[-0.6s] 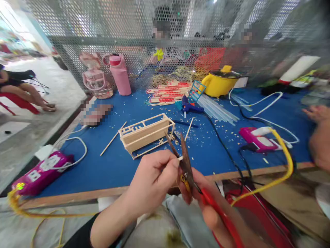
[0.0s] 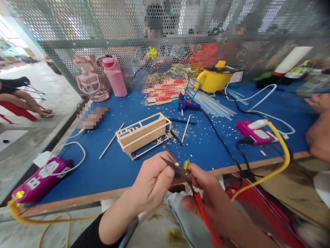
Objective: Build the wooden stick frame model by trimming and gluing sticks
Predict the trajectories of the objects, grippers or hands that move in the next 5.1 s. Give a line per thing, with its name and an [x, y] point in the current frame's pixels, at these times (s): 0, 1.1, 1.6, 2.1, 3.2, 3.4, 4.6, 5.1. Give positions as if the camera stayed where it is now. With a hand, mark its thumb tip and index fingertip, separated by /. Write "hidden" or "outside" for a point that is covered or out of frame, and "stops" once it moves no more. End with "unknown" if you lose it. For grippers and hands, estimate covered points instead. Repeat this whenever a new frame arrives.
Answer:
red and yellow handled scissors: [193, 187] [193, 183] [215, 163] hidden [206, 142] stops
short wooden stick piece: hidden hidden [173, 158] [166, 152] [141, 122] [141, 123] [145, 124] [144, 120]
left hand: [172, 167]/[185, 177] [171, 163]/[177, 172] [172, 159]/[177, 165] [165, 151]/[171, 167] [138, 121]/[142, 117] [139, 123]/[143, 117] [143, 121]/[144, 116] [144, 121]/[145, 117]
right hand: [182, 197]/[187, 187] [190, 187]/[189, 185] [215, 165]/[217, 169] unknown

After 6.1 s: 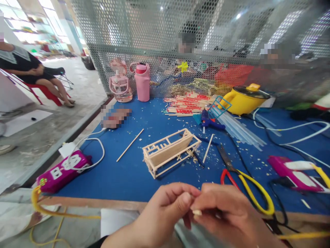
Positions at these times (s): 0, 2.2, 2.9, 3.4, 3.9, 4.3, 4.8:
red and yellow handled scissors: [234, 174] hidden [227, 231] [227, 228] [220, 222] [249, 201] [241, 181]
short wooden stick piece: [197, 212] [236, 196] [222, 196] [214, 196] [214, 192] [213, 189] [215, 207]
left hand: [192, 195]/[201, 204] [239, 195]/[233, 221] [226, 204]/[223, 219] [216, 201]/[221, 211] [212, 198]/[214, 204] [212, 193]/[212, 202] [214, 208]/[209, 221]

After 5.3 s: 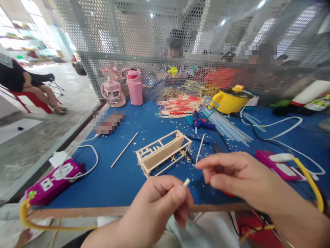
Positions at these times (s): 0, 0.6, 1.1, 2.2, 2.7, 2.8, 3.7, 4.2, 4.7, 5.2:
short wooden stick piece: [186, 183] [168, 135] [162, 140] [163, 142] [164, 143] [163, 142] [158, 142] [160, 141] stops
left hand: [190, 186]/[191, 210] [157, 117]/[157, 130] [163, 143]/[166, 134] [161, 141]/[164, 134] [163, 140]/[161, 133] [163, 139]/[160, 133] [160, 139]/[154, 131] [160, 139]/[155, 131] [159, 140]/[153, 131] [156, 139]/[154, 133]
right hand: [205, 171]/[199, 168] [166, 133]/[169, 137] [164, 139]/[169, 145] [163, 142]/[171, 149] [164, 143]/[170, 149] [164, 142]/[170, 148] [161, 141]/[165, 146] [163, 141]/[166, 146] [164, 139]/[166, 147] [163, 142]/[165, 146]

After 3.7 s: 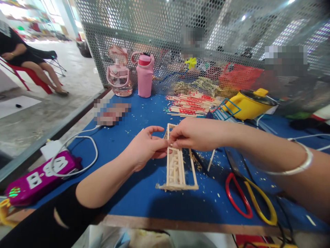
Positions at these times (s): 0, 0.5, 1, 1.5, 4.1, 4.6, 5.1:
red and yellow handled scissors: [239, 178] [239, 178] [239, 178] [239, 178] outside [245, 230] [280, 232]
short wooden stick piece: [170, 145] [172, 144] [171, 142] [173, 144] [261, 216] [280, 245] [266, 245]
left hand: [174, 142]/[165, 130] [173, 142]/[166, 131] [172, 142]/[164, 130] [168, 140]/[165, 133] [259, 216]/[257, 239] [273, 244]/outside outside

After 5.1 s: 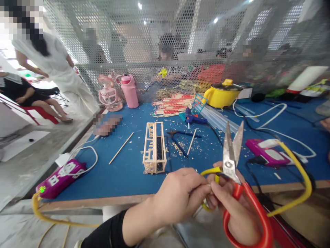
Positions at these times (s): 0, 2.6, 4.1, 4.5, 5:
red and yellow handled scissors: [233, 180] [216, 201] [224, 190] [210, 193] [228, 168]
short wooden stick piece: [210, 184] [200, 171] [193, 160] hidden hidden
left hand: [209, 188]/[209, 195] [196, 169]/[197, 181] [193, 159]/[197, 165] [193, 164]/[196, 171] [194, 224]/[197, 230]
right hand: [211, 179]/[215, 166] [210, 220]/[199, 189] [205, 187]/[203, 184] [193, 195]/[198, 195] [222, 169]/[241, 183]

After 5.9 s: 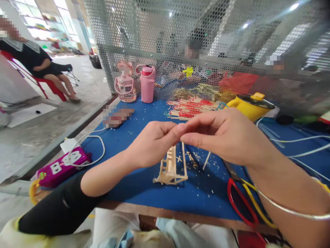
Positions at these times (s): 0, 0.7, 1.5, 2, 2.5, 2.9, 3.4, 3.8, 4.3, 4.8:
short wooden stick piece: hidden hidden [164, 125] [169, 142] [168, 145] [169, 143] [168, 144] [169, 142] [166, 129] hidden
wooden stick frame model: [173, 160] [173, 160] [173, 160] [175, 156] [175, 157] [175, 157] [175, 156] [175, 156] [175, 151] [175, 151]
left hand: [189, 126]/[175, 148] [138, 105]/[159, 125] [166, 125]/[161, 140] [163, 140]/[165, 135] [168, 140]/[165, 132] [168, 140]/[164, 130] [168, 139]/[166, 131] [166, 138]/[166, 132] [169, 130]/[170, 125] [153, 127]/[153, 136]
right hand: [180, 135]/[177, 132] [152, 128]/[149, 130] [169, 127]/[168, 129] [173, 140]/[172, 144] [173, 143]/[172, 149] [173, 141]/[171, 147] [171, 142]/[171, 148] [174, 140]/[174, 149] [167, 128]/[168, 134] [209, 127]/[204, 120]

